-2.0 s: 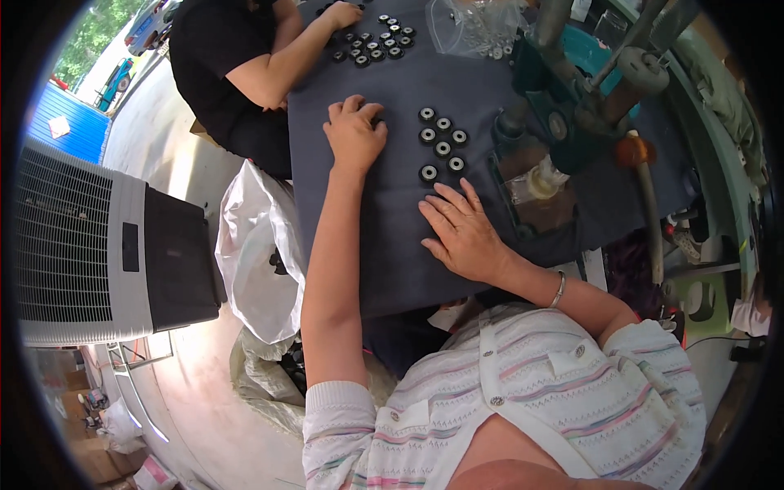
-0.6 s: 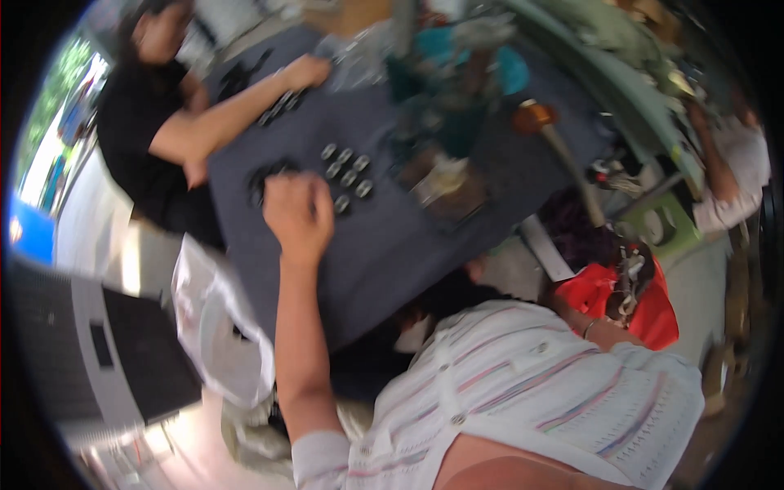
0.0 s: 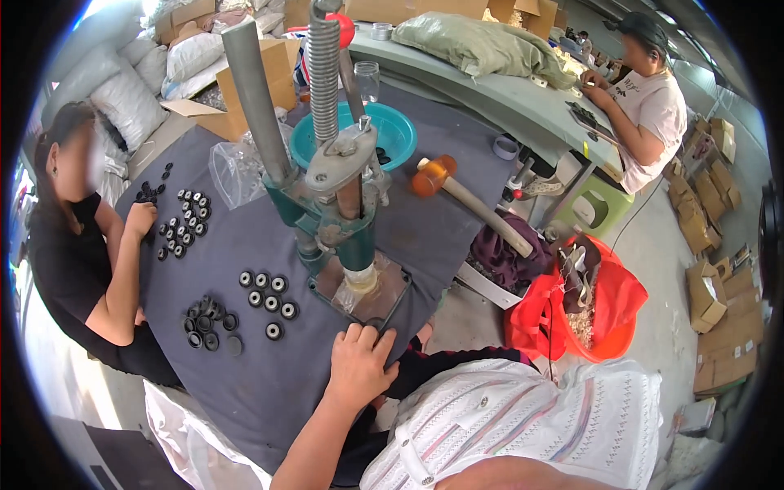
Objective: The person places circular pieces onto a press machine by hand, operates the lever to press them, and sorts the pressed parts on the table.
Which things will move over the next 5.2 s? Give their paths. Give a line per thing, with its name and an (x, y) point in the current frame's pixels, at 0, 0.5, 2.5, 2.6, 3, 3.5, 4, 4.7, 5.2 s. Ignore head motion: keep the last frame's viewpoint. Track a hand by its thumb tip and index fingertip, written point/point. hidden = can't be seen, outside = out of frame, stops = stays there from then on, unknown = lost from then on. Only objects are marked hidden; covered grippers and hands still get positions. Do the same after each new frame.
black round plastic piece: (211, 342) (211, 342) (211, 342) (211, 342) (211, 342) (231, 343) (266, 362) (268, 326) (271, 327)
left hand: (392, 365)/(394, 333) (391, 365)/(392, 336) (345, 335)/(341, 342) (341, 337)/(337, 344) (209, 360)/(200, 350) (225, 348)/(225, 341) (269, 370)/(258, 355) (266, 332)/(256, 318) (272, 332)/(263, 318)
right hand: (519, 340)/(520, 334) (495, 362)/(494, 357) (407, 255)/(416, 254) (404, 255)/(413, 254) (406, 254)/(415, 254) stops

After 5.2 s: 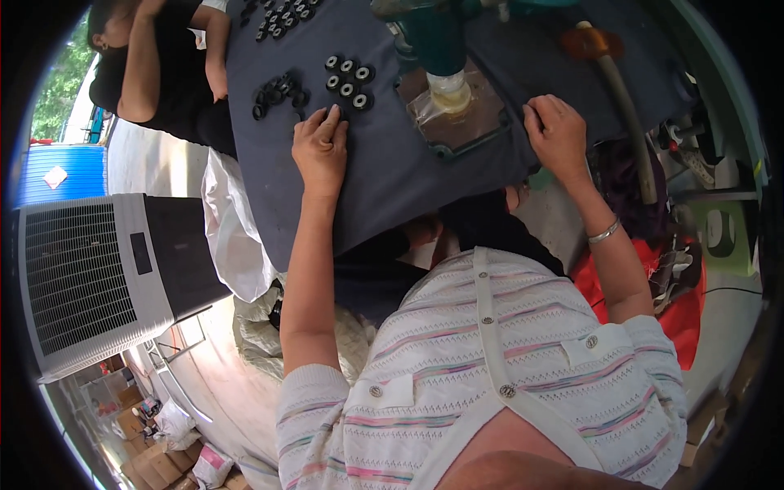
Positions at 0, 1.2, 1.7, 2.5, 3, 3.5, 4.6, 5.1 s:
metal press lever with red knob: outside outside outside outside outside (590, 23) (572, 30) (564, 44)
black round plastic piece: (337, 116) (389, 105) (433, 105) (439, 98) stops
left hand: (342, 123)/(337, 107) (391, 115)/(379, 99) (445, 107)/(424, 94) (452, 102)/(411, 64) (456, 105)/(418, 61) (453, 108)/(414, 61) stops

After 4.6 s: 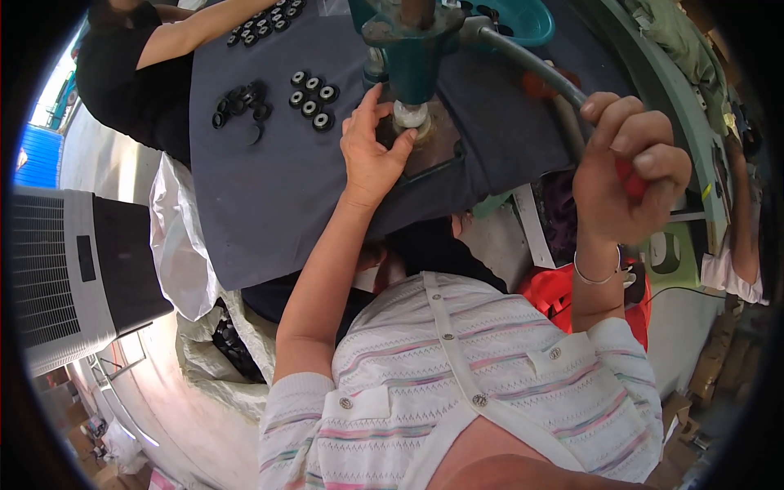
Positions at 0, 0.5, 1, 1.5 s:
metal press lever with red knob: (554, 78) (539, 87) (570, 4) (540, 107)
right hand: (680, 199)/(643, 163) (637, 224)/(606, 204) unknown

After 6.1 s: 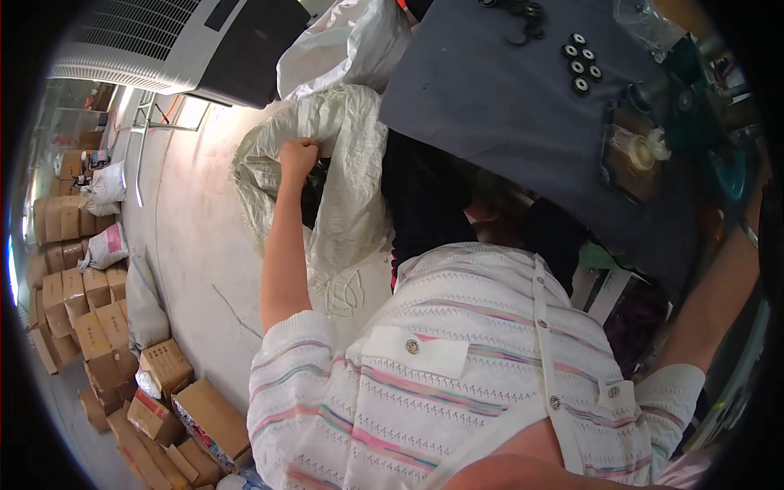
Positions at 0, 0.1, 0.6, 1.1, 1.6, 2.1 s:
black round plastic disc: (516, 37) (516, 37) (516, 37) (509, 39) (508, 30) (497, 39)
black round plastic piece: hidden hidden (502, 3) (502, 3) (502, 3) (474, 4)
pale green woven sack: (316, 184) (313, 184) (401, 150) stops
left hand: (311, 141)/(307, 127) (313, 131)/(306, 114) (391, 84)/(394, 73) (509, 41)/(515, 26) (497, 20)/(511, 22) (482, 11)/outside

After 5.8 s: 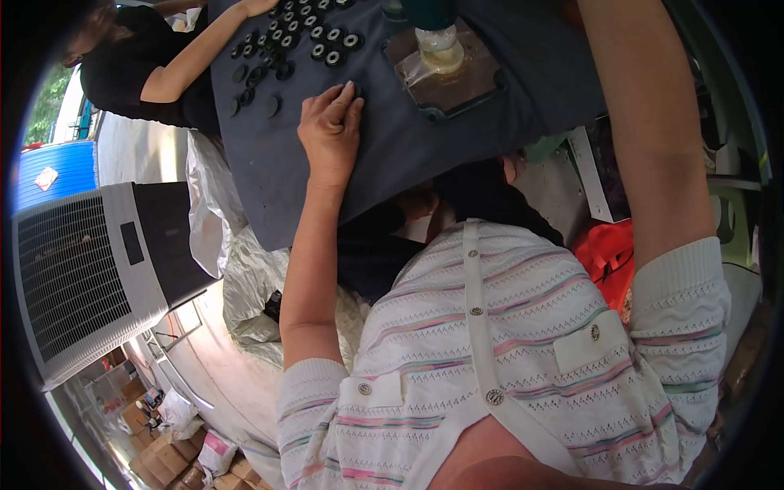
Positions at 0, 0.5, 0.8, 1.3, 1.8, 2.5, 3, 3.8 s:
black round plastic piece: (356, 93) (357, 91) (357, 94) (336, 111) (337, 102) (356, 100) (336, 111) (338, 108)
left hand: (358, 101)/(353, 84) (358, 103)/(351, 82) (363, 103)/(355, 86) (347, 115)/(339, 101) (347, 106)/(339, 96) (364, 107)/(355, 91) (348, 114)/(340, 103) (348, 111)/(340, 98)

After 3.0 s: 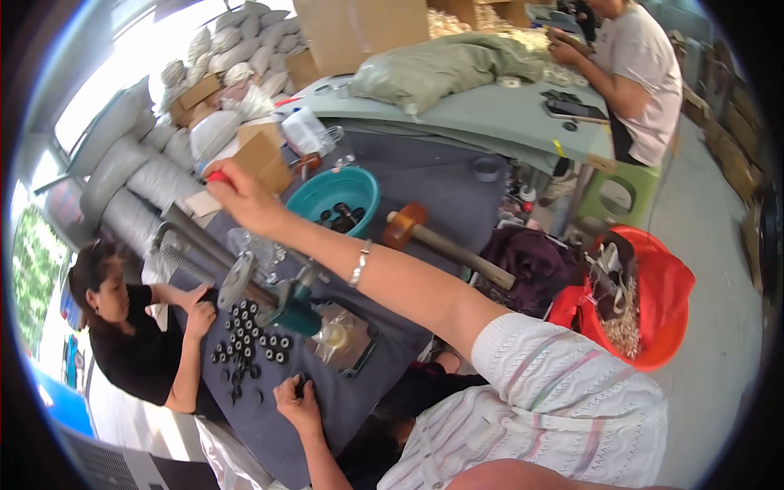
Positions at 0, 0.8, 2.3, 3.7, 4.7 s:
right hand: (210, 186)/(210, 177) (210, 182)/(211, 172) (245, 214)/(244, 188) (382, 299)/(394, 298) (390, 269)/(399, 276)

